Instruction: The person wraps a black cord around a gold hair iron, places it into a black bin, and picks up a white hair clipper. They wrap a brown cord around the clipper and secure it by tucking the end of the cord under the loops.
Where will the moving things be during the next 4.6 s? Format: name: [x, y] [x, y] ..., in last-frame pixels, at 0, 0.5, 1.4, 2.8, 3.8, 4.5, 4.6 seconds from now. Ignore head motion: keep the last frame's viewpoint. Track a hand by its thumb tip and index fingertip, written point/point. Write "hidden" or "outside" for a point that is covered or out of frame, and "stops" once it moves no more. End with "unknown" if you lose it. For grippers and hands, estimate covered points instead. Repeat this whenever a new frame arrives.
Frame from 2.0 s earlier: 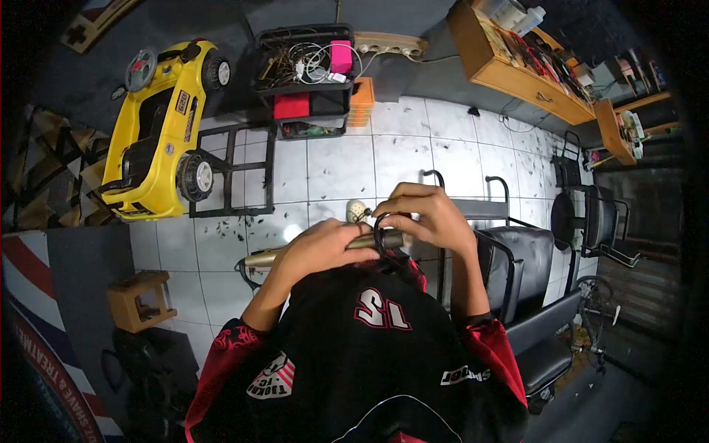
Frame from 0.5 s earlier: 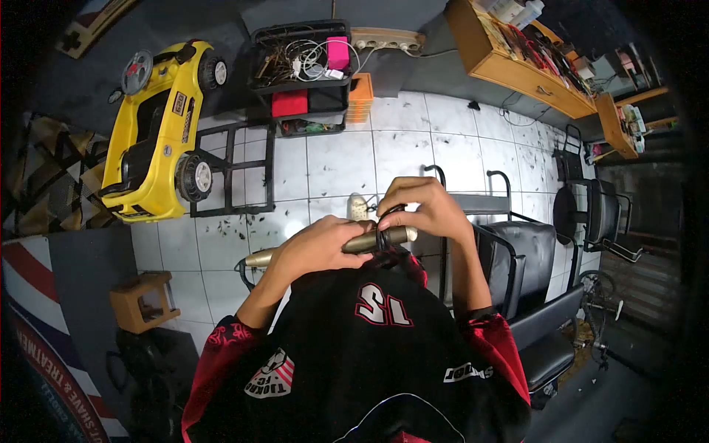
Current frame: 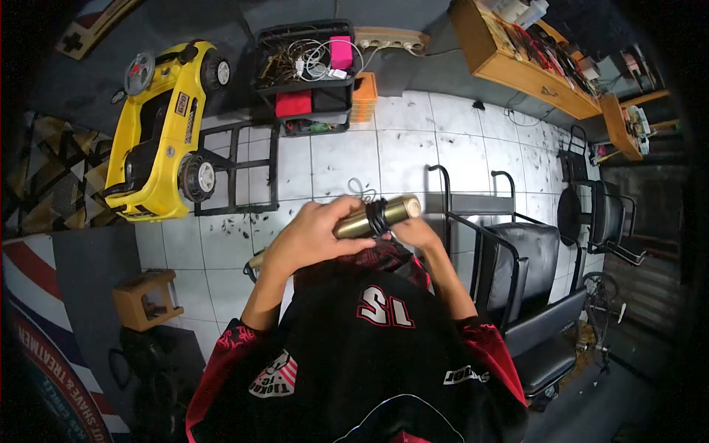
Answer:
gold hair iron with black cord: [338, 229] [319, 209] [347, 217] [327, 243] [318, 213] [328, 252] [331, 254]
left hand: [370, 246]/[357, 213] [353, 204]/[337, 174] [380, 224]/[361, 194] [369, 251]/[357, 231] [340, 214]/[332, 190] [350, 267]/[347, 246] [350, 270]/[349, 249]
right hand: [381, 214]/[377, 223] [401, 260]/[399, 252] [386, 214]/[384, 230] [384, 221]/[383, 207] [379, 245]/[377, 235] [371, 233]/[368, 222] [370, 235]/[364, 226]

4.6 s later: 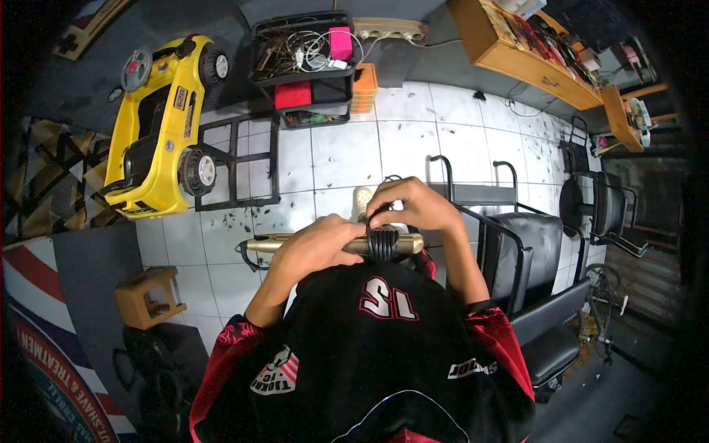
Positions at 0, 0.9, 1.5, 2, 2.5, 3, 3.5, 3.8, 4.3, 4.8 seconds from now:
gold hair iron with black cord: [337, 244] [308, 195] [329, 233] [343, 222] [302, 192] [346, 236] [342, 206] [328, 197] [341, 210] [328, 204]
left hand: [356, 259]/[354, 238] [332, 193]/[310, 171] [356, 240]/[350, 227] [369, 237]/[356, 202] [331, 184]/[314, 167] [372, 252]/[372, 227] [370, 215]/[347, 189] [355, 194]/[328, 179] [362, 202]/[349, 193] [347, 206]/[334, 201]
right hand: [376, 223]/[370, 213] [373, 223]/[379, 224] [384, 213]/[386, 201] [379, 219]/[369, 204] [373, 245]/[380, 235] [384, 191]/[385, 181] [367, 224]/[366, 216] [382, 212]/[381, 213] [385, 217]/[390, 216] [390, 226]/[398, 223]

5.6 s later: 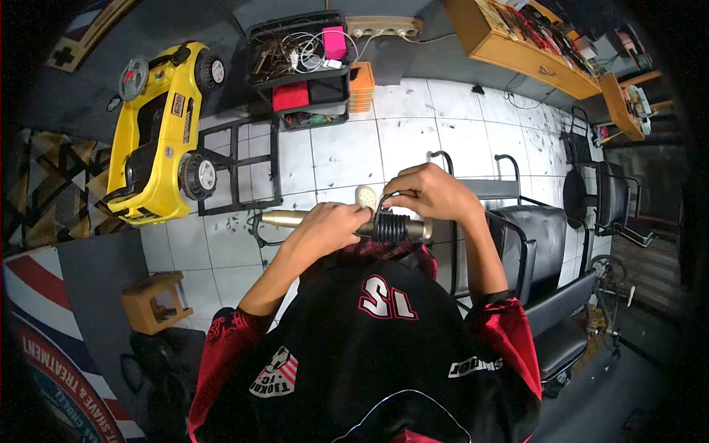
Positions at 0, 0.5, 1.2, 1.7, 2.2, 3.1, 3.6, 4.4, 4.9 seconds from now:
gold hair iron with black cord: [349, 225] [338, 195] [321, 209] [343, 237] [314, 200] [297, 212] [343, 292] [402, 316] [412, 343]
left hand: [357, 239]/[360, 220] [349, 205]/[338, 169] [337, 214]/[331, 200] [356, 253]/[356, 232] [326, 211]/[314, 176] [314, 213]/[296, 194] [362, 303]/[357, 280] [406, 330]/[403, 305] [419, 355]/[416, 327]
right hand: [390, 206]/[387, 196] [375, 205]/[372, 211] [384, 216]/[382, 201] [362, 170]/[364, 160] [348, 219]/[349, 223] [370, 262]/[371, 250] [368, 251]/[369, 240] [414, 310]/[420, 319] [429, 336]/[431, 338]

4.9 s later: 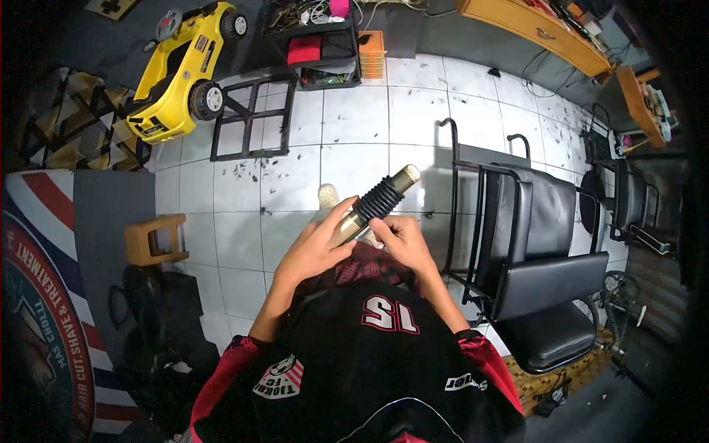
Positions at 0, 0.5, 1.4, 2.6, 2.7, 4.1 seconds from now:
gold hair iron with black cord: [349, 227] [277, 206] [228, 213] [242, 181] [245, 188] [235, 163]
left hand: [354, 243]/[352, 202] [289, 213]/[270, 186] [232, 215]/[243, 204] [252, 189]/[263, 162] [253, 200]/[264, 181] [244, 173]/[239, 155]
right hand: [370, 223]/[379, 236] [375, 244]/[374, 237] [248, 165]/[252, 155] [257, 174]/[261, 167] [259, 167]/[262, 159] [274, 207]/[263, 184]

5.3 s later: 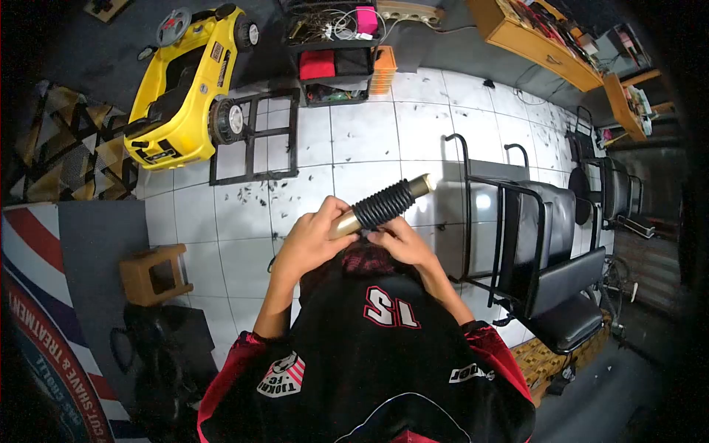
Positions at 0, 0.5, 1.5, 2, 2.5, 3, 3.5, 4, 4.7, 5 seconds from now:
gold hair iron with black cord: [347, 224] [310, 227] [349, 47] [354, 16] [365, 13] [364, 14] outside [339, 4] [327, 18] [332, 15]
white charger cable: [341, 27] [341, 27] [341, 27] [341, 27] [341, 27] [344, 22] [339, 30] [333, 43] outside outside
tangled brown cord: [306, 29] [306, 29] [306, 29] [306, 29] [306, 29] [315, 31] [306, 39] [298, 57] [308, 28] [304, 32]
left hand: [354, 238]/[345, 208] [319, 240]/[307, 218] [348, 53]/[346, 41] [347, 9]/[343, 3] [339, 2]/[336, 1] [333, 32]/[332, 24] [322, 36]/[319, 30] [315, 58]/[319, 53] [318, 35]/[313, 27] [313, 39]/[307, 31]
right hand: [369, 228]/[361, 223] [321, 221]/[319, 231] [353, 48]/[348, 60] [367, 15]/[362, 30] [370, 11]/[367, 21] [374, 14]/[367, 22] outside/[340, 2] [342, 2]/[337, 12] [331, 13]/[330, 25] [335, 8]/[337, 24]

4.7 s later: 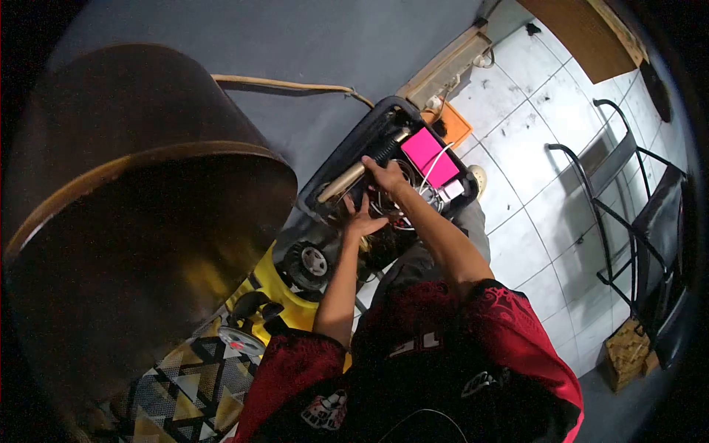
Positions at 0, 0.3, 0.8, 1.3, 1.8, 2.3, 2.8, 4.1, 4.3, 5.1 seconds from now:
white charger cable: [407, 194] [407, 194] [407, 194] [407, 194] [407, 194] [407, 194] [426, 194] [421, 204] [420, 202] [405, 228]
left hand: [388, 220]/[361, 193] [385, 222]/[357, 198] [380, 205]/[349, 204] [372, 212]/[349, 220] [355, 168]/[352, 156] [365, 174]/[357, 159] [365, 172]/[358, 159] [405, 180]/[397, 161] [422, 209]/[403, 168] [367, 227]/[350, 217]
right hand: [362, 160]/[374, 167] [362, 155]/[383, 165] [366, 152]/[382, 157] [364, 152]/[386, 159] [363, 155]/[384, 168] [370, 180]/[382, 164] [395, 183]/[397, 168] [423, 162]/[431, 135] [435, 177]/[444, 144] [438, 219]/[435, 196]

